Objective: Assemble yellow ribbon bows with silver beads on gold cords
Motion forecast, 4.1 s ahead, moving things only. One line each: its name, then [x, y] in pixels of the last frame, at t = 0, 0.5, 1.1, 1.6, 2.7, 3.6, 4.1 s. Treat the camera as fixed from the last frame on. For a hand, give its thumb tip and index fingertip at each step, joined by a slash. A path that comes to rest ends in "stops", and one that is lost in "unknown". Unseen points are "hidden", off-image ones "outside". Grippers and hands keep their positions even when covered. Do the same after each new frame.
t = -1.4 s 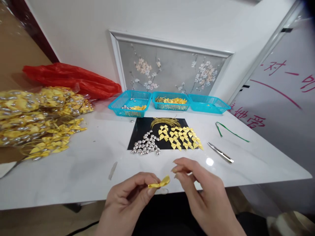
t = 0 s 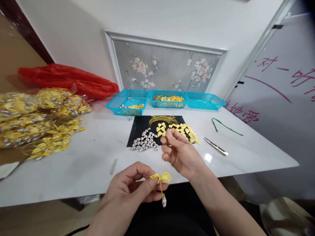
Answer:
yellow ribbon bow with silver beads: [161, 180] [166, 183] [164, 185] [156, 170] [154, 169] [158, 171] [158, 177]
left hand: [163, 174]/[156, 182] [167, 177]/[159, 185] [167, 179]/[160, 188] [153, 171]/[150, 175] [150, 169]/[146, 171] [153, 172]/[151, 173] [158, 174]/[154, 179]
right hand: [164, 130]/[169, 137] [173, 121]/[177, 129] [179, 120]/[181, 127] [169, 169]/[163, 169] [162, 176]/[161, 178] [160, 176]/[154, 185] [165, 175]/[165, 184]

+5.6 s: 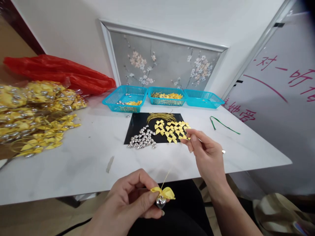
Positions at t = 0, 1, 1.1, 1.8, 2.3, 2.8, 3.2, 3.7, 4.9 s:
yellow ribbon bow with silver beads: [162, 195] [157, 181] [158, 182] [158, 181] [156, 182] [156, 181] [157, 181] [148, 179] [154, 179]
left hand: [165, 189]/[157, 197] [160, 184]/[157, 179] [159, 183]/[158, 177] [153, 178]/[157, 178] [158, 185]/[156, 177] [154, 175]/[154, 182] [147, 177]/[151, 182] [141, 171]/[140, 171] [156, 181]/[150, 174]
right hand: [191, 135]/[184, 133] [157, 168]/[164, 186] [157, 167]/[164, 186] [159, 172]/[163, 184] [160, 169]/[167, 187] [158, 172]/[161, 186] [167, 166]/[164, 176] [188, 142]/[182, 143] [193, 145]/[186, 140]

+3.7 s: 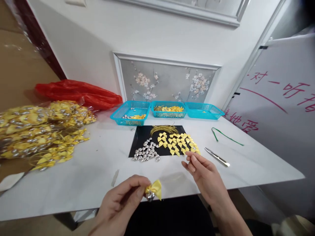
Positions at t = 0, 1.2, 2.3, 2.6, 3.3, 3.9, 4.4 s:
yellow ribbon bow with silver beads: [154, 191] [159, 191] [165, 187] [166, 187] [162, 190] [161, 195] [161, 182]
left hand: [148, 182]/[146, 182] [161, 193]/[155, 186] [155, 187]/[157, 184] [156, 189]/[159, 188] [156, 183]/[156, 184] [159, 177]/[161, 180] [163, 180]/[161, 180]
right hand: [191, 154]/[185, 154] [196, 157]/[188, 152] [163, 191]/[168, 196] [162, 195]/[172, 199] [179, 172]/[171, 171] [166, 184]/[159, 193] [173, 176]/[165, 177]

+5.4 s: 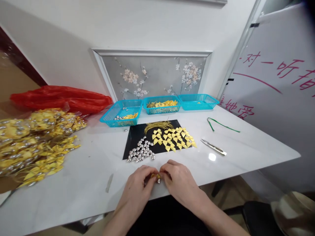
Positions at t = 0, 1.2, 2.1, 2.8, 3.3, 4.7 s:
gold cord: hidden hidden hidden [144, 113] [163, 191] [156, 189]
left hand: [156, 174]/[160, 179] [149, 122]/[147, 118] [160, 115]/[159, 112] [151, 105]/[149, 104] [166, 182]/[163, 182] unknown
right hand: [163, 172]/[158, 176] [171, 161]/[161, 160] [168, 162]/[159, 161] [178, 151]/[171, 155] [167, 160]/[160, 157] [165, 175]/[152, 175]

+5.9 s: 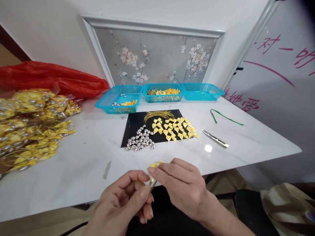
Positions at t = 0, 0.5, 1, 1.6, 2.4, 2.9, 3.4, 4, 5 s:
gold cord: [152, 186] [152, 187] [153, 188] [153, 191] [152, 191] [153, 189] [153, 188] [151, 192] [154, 190]
right hand: [163, 175]/[147, 170] [159, 177]/[147, 174] [160, 177]/[146, 173] [160, 177]/[145, 182] [158, 180]/[152, 192] [160, 185]/[154, 194] [162, 182]/[157, 197] [161, 184]/[150, 183] [160, 180]/[152, 190]

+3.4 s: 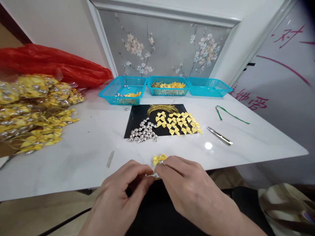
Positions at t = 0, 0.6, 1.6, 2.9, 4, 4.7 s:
yellow ribbon bow with silver beads: [159, 160] [159, 160] [159, 160] [159, 160] [162, 161] [167, 159]
gold cord: [156, 178] [154, 182] [157, 179] [158, 176] [174, 167] [171, 172]
left hand: [151, 174]/[156, 178] [149, 170]/[156, 177] [152, 174]/[157, 177] [150, 171]/[159, 178] [157, 159]/[160, 166] [161, 162]/[167, 160]
right hand: [165, 173]/[160, 187] [164, 175]/[153, 173] [163, 170]/[155, 180] [166, 168]/[155, 178] [178, 159]/[175, 166] [182, 164]/[174, 171]

